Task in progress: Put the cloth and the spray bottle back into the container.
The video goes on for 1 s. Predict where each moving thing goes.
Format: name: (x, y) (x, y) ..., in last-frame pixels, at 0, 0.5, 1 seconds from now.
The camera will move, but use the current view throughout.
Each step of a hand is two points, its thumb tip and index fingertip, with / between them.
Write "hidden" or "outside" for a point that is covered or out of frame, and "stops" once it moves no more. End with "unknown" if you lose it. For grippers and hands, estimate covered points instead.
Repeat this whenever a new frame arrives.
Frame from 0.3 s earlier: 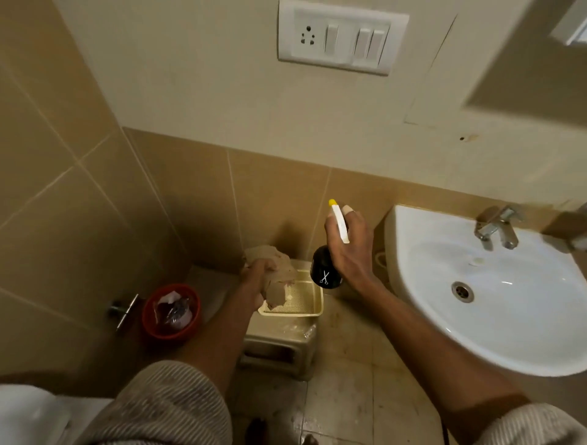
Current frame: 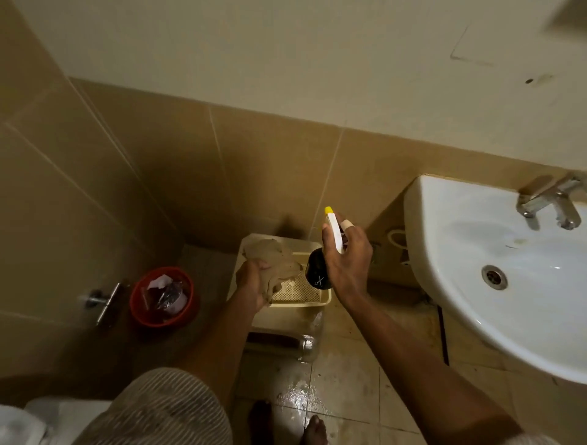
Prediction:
beige cloth: (273, 264) (282, 270) (281, 277)
black spray bottle with white and yellow nozzle: (326, 257) (313, 261) (309, 268)
right hand: (329, 224)/(330, 226) (318, 250)/(322, 244) (311, 258)/(316, 255)

